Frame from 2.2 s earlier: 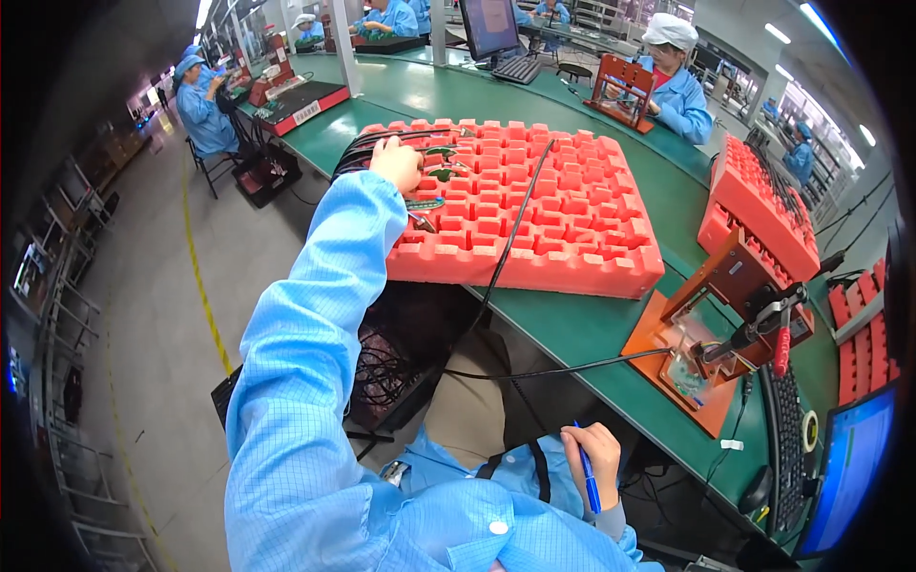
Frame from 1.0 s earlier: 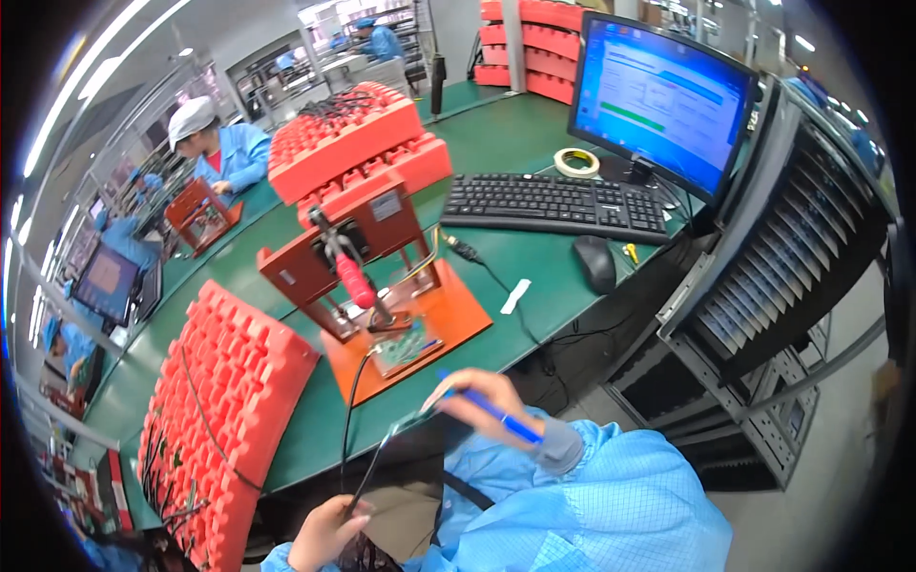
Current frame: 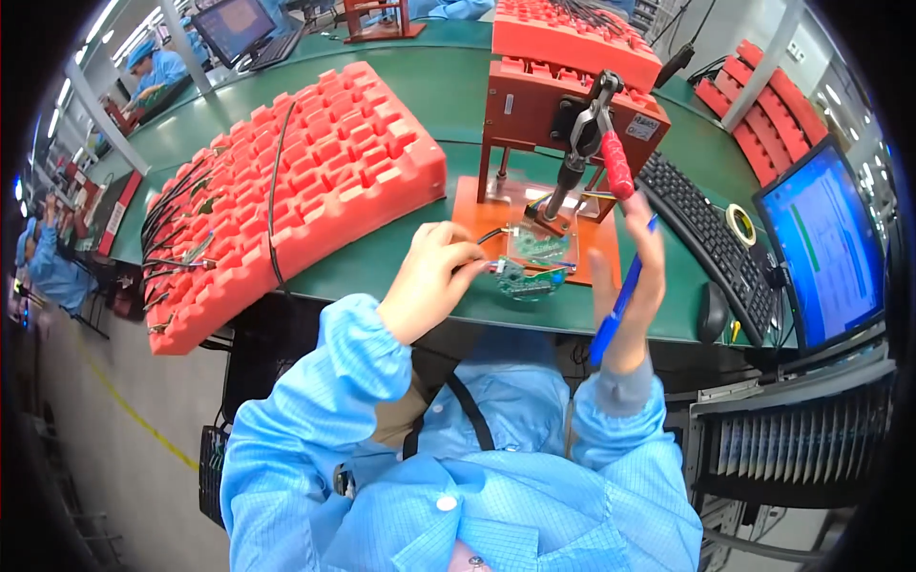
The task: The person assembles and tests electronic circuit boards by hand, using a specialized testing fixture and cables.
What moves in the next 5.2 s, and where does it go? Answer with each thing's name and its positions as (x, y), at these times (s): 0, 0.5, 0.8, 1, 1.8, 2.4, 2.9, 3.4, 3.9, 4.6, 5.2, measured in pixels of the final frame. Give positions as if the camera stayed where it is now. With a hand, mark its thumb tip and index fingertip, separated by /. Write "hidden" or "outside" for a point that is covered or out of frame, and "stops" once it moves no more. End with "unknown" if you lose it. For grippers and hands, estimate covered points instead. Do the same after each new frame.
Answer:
blue pen: (620, 300) (720, 103) (716, 59) (717, 59) (731, 66) (656, 240) (701, 259) (733, 277) (589, 312) (585, 335) (480, 332)
green circuit board with black cable: (541, 247) (543, 252) (481, 354) (505, 324) (512, 308) (515, 307) (518, 329) (518, 293) (514, 326) (430, 263) (120, 379)
green circuit board with black cable: (527, 282) (548, 274) (542, 286) (540, 260) (545, 245) stops
toggle clamp lever with red handle: (617, 164) (651, 45) (644, 27) (643, 23) (648, 25) (624, 155) (619, 169) (619, 169) (619, 169) (619, 169) hidden
left hand: (479, 265)/(472, 259) (500, 258)/(502, 257) (503, 262)/(504, 268) (507, 240)/(504, 250) (508, 228)/(495, 224) (496, 229)/(488, 219) (492, 331)/(521, 311) (529, 296)/(527, 285) (533, 327)/(538, 307) (408, 292)/(414, 270) (128, 382)/(121, 377)
right hand: (591, 243)/(624, 213) (682, 26)/(699, 2) outside outside outside (626, 171)/(640, 152) (702, 236)/(702, 229) (711, 219)/(688, 209) (523, 297)/(538, 310) (560, 295)/(545, 292) (434, 303)/(429, 307)

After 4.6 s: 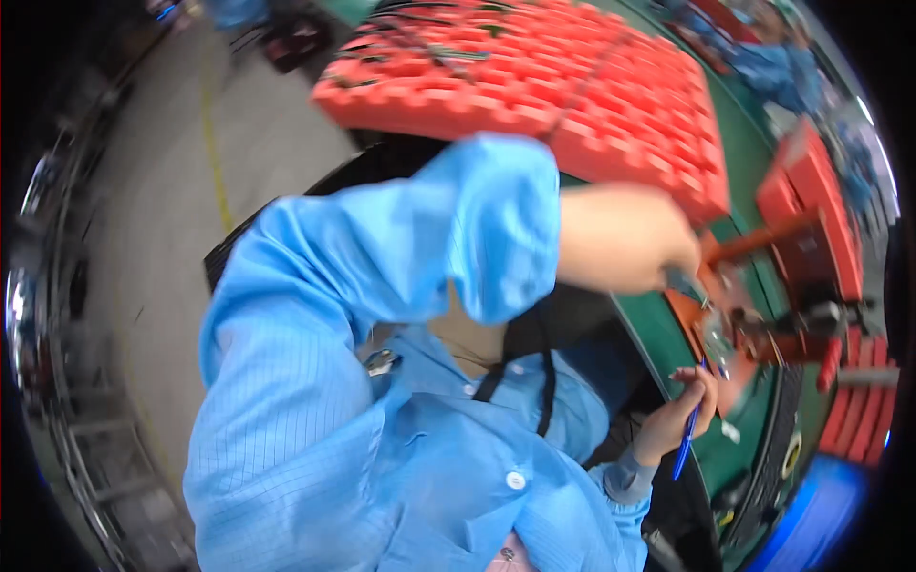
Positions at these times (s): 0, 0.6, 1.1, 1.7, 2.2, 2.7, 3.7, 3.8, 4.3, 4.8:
blue pen: (690, 425) (644, 358) (596, 325) (595, 335) (584, 333) (575, 337) (551, 326) (551, 324) (520, 342) (595, 391)
green circuit board with black cable: (687, 283) (238, 102) (247, 105) hidden hidden (259, 175) (276, 223) (280, 221) hidden hidden
left hand: (650, 286)/(664, 272) (239, 112)/(235, 103) (242, 112)/(238, 108) (191, 59)/(190, 54) (152, 35)/(148, 33) (253, 170)/(253, 169) (275, 230)/(269, 223) (286, 227)/(271, 222) (278, 233)/(268, 220) (488, 85)/(491, 74)
right hand: (703, 381)/(692, 368) (629, 301)/(619, 299) (570, 275)/(566, 280) (572, 281)/(566, 284) (557, 284)/(555, 287) (546, 290)/(544, 291) (523, 285)/(524, 284) (523, 283)/(524, 282) (498, 300)/(499, 290) (578, 338)/(592, 328)

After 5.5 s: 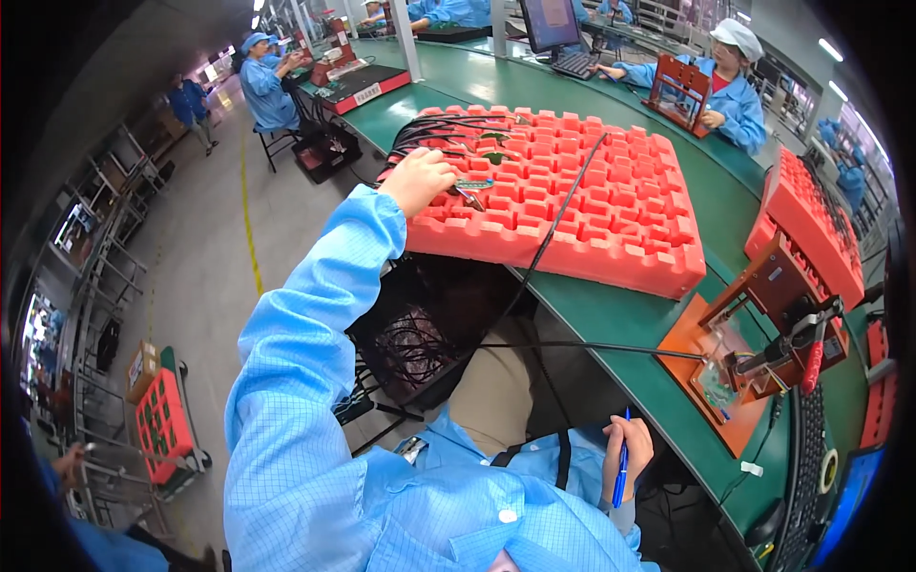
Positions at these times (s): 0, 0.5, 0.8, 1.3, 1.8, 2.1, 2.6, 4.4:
blue pen: (623, 463) (620, 456) (625, 451) (629, 448) (424, 223) (425, 224) (442, 240) hidden
green circuit board with black cable: (469, 199) (468, 200) (431, 91) (145, 200) hidden hidden hidden hidden
green circuit board with black cable: (474, 184) (474, 184) (474, 184) (474, 184) (439, 188) (431, 193) (451, 197) (455, 217)
left hand: (440, 185)/(448, 179) (443, 189)/(450, 186) (389, 99)/(388, 95) (169, 176)/(170, 179) (270, 14)/(264, 10) (256, 37)/(258, 34) (239, 43)/(249, 38) (410, 359)/(415, 364)
right hand: (619, 421)/(616, 418) (615, 416)/(612, 413) (620, 410)/(617, 408) (621, 411)/(617, 409) (411, 217)/(412, 195) (416, 206)/(409, 189) (422, 222)/(432, 215) unknown

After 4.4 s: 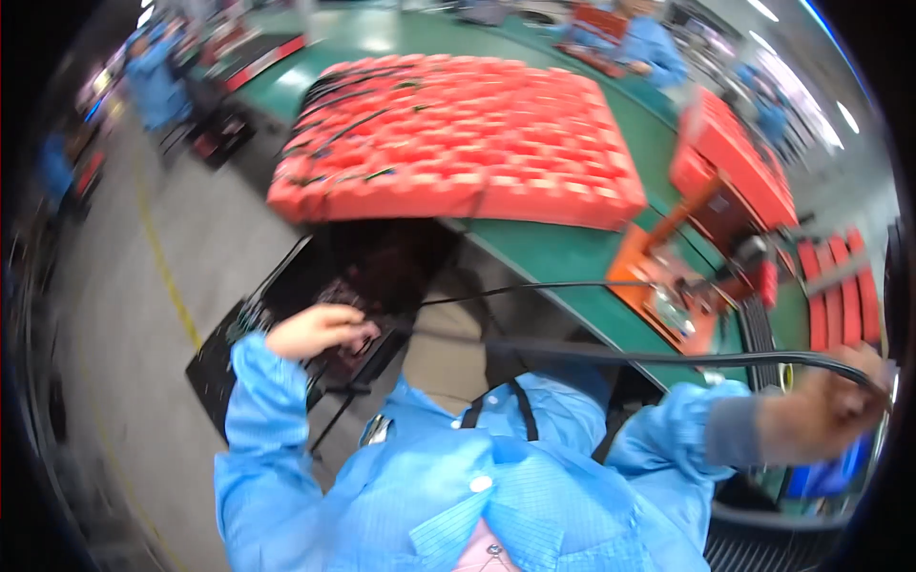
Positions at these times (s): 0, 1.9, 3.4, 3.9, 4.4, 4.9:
blue pen: hidden (771, 324) hidden (759, 335) (745, 375) (740, 390)
green circuit board with black cable: (670, 310) (670, 310) (633, 344) (651, 342) (636, 381) (631, 335)
green circuit board with black cable: hidden (644, 342) (663, 310) stops
left hand: (358, 336)/(364, 341) (624, 309)/(626, 303) (642, 277)/(641, 273) (645, 296)/(653, 275) (614, 371)/(637, 369) (633, 346)/(637, 332)
right hand: (861, 402)/(852, 404) (764, 277)/(787, 270) unknown

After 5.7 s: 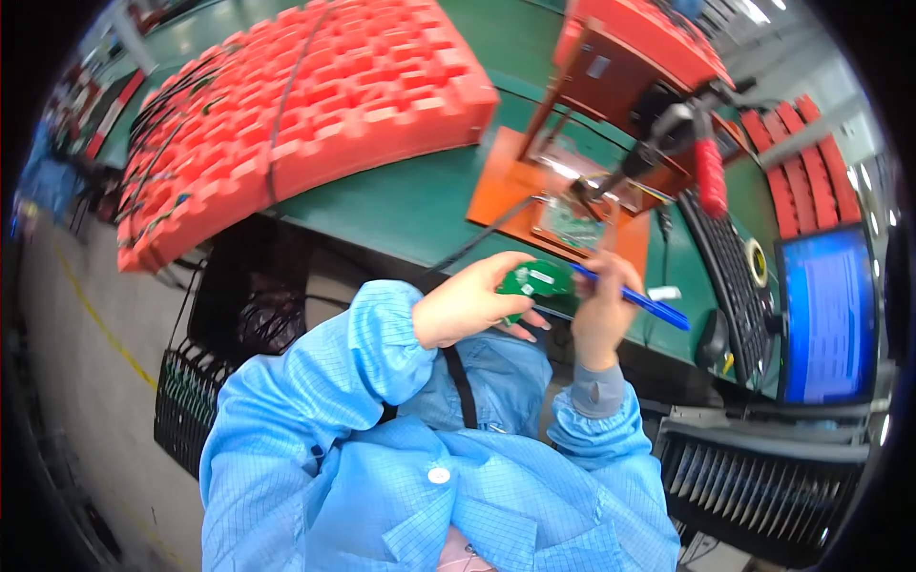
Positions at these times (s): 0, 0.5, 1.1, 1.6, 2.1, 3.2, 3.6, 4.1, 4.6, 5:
blue pen: (637, 299) (425, 338) (112, 248) (162, 292) (200, 310) (383, 387) (363, 389) (385, 370) (549, 357) (634, 327)
green circuit board with black cable: (534, 285) (164, 272) (147, 349) (144, 376) (163, 356) hidden hidden hidden hidden hidden
green circuit board with black cable: hidden hidden (191, 192) (191, 192) (191, 192) (191, 192) (166, 188) (132, 184) (520, 301) (531, 254)
left hand: (532, 301)/(543, 270) (174, 285)/(173, 264) unknown
right hand: (604, 259)/(591, 267) (382, 318)/(368, 306) (82, 269)/(84, 255) (146, 282)/(145, 280) (186, 304)/(178, 301) (352, 377)/(346, 367) (354, 381)/(350, 373) (365, 358)/(364, 343) (526, 318)/(554, 301) (620, 279)/(659, 262)

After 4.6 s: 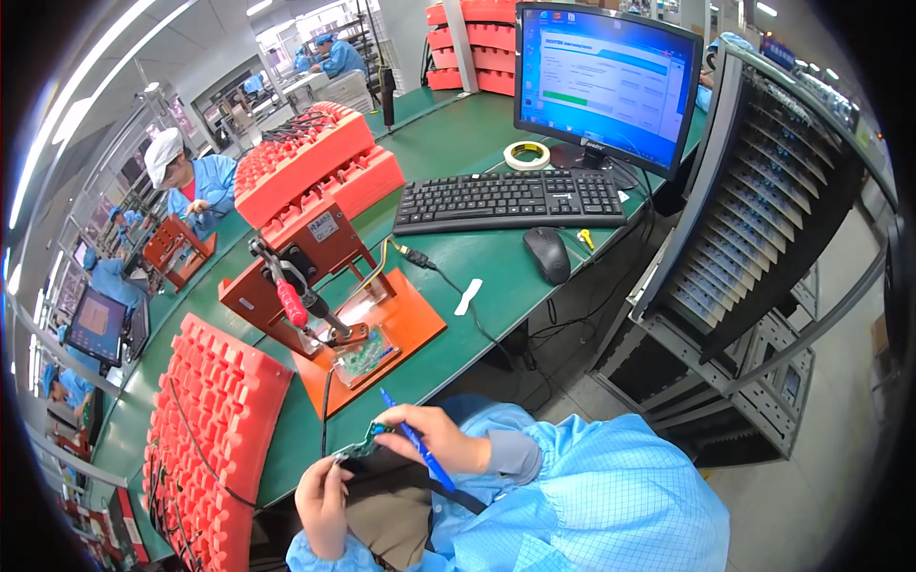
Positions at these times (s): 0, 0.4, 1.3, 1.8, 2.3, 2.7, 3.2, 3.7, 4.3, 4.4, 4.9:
blue pen: (419, 443) (415, 379) (282, 303) (249, 171) (245, 155) (244, 158) (340, 331) (496, 227) (499, 292) (472, 353) (430, 346)
green circuit board with black cable: (364, 357) (364, 357) (364, 357) (390, 478) (402, 428) (402, 430) (402, 422) (411, 408) (403, 392) (392, 383) (402, 400)
green circuit board with black cable: (361, 442) (355, 407) (354, 401) (383, 386) (377, 346) (378, 346) (378, 345) (362, 357) stops
toggle clamp lever with red handle: (292, 302) (292, 302) (242, 288) (239, 189) (238, 174) (237, 181) (285, 294) (294, 298) stops
left hand: (328, 468)/(332, 461) (313, 431)/(312, 428) (317, 417)/(327, 412) (342, 391)/(350, 395) (343, 362)/(345, 367) (338, 363)/(338, 361) (344, 362)/(339, 362) (368, 421)/(379, 399) (394, 419)/(383, 413) (394, 410)/(395, 418) (393, 411)/(399, 425)
right hand: (378, 444)/(374, 421) (371, 375)/(366, 343) (257, 306)/(229, 288) (195, 166)/(191, 160) (200, 155)/(189, 154) (196, 160)/(187, 155) (310, 306)/(287, 303) (482, 215)/(476, 208) (451, 261)/(427, 250) (417, 348)/(406, 349) (391, 362)/(408, 376)

